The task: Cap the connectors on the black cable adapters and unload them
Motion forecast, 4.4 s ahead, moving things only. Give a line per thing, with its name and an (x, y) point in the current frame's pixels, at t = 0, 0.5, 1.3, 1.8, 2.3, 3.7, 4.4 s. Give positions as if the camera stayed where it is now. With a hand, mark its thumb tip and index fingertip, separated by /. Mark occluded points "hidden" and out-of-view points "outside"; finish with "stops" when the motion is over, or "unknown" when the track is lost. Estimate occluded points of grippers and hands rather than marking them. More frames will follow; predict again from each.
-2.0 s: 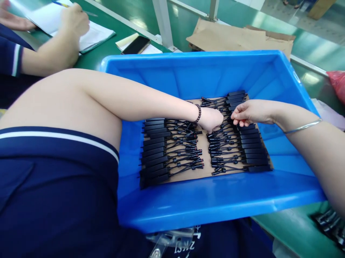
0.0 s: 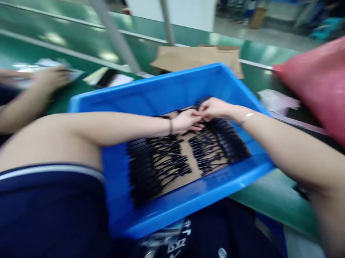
right hand: (198, 117)/(199, 118) (200, 116)/(199, 115) (202, 118)/(202, 120) (202, 118)/(204, 121) (208, 115)/(209, 118) (207, 113)/(206, 115) (202, 118)/(202, 119)

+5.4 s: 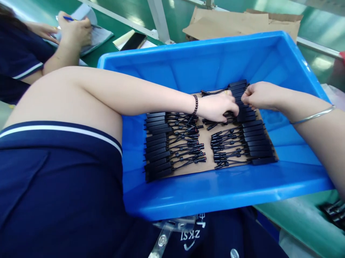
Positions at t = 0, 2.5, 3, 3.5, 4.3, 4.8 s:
black cable adapter: (240, 117) hidden (233, 120) (237, 117) (244, 119) (241, 118)

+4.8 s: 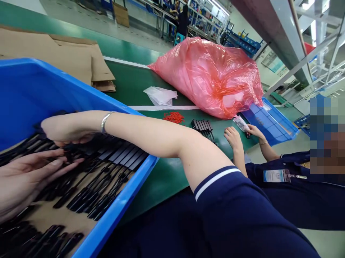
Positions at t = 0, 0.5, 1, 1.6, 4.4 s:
black cable adapter: (71, 152) (74, 151) (76, 153) (84, 156) hidden

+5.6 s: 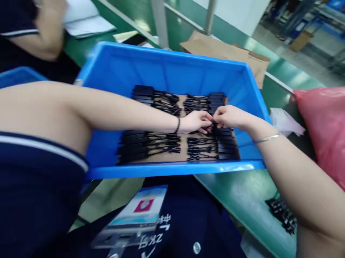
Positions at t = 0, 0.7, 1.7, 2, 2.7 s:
black cable adapter: (215, 125) (213, 126) (204, 125) (217, 127) hidden
left hand: (212, 124)/(213, 121) (212, 124)/(210, 123) (203, 123)/(201, 122) (202, 129)/(206, 132) (193, 132)/(191, 136)

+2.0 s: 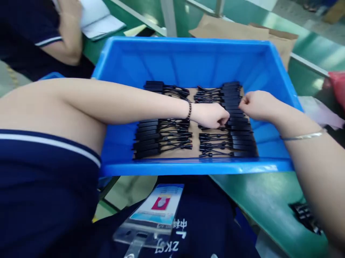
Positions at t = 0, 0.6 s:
left hand: (215, 123)/(219, 126) (206, 127)/(203, 131)

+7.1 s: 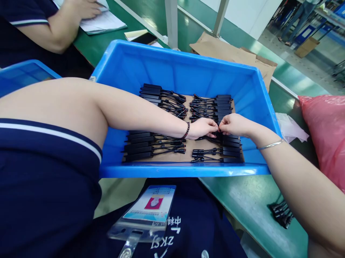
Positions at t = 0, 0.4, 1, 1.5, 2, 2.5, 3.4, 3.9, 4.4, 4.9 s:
left hand: (220, 130)/(218, 130) (219, 133)/(220, 133) (218, 137)/(220, 135) (196, 147)/(197, 148) unknown
right hand: (221, 130)/(220, 131) (222, 134)/(222, 136) (226, 128)/(225, 128) stops

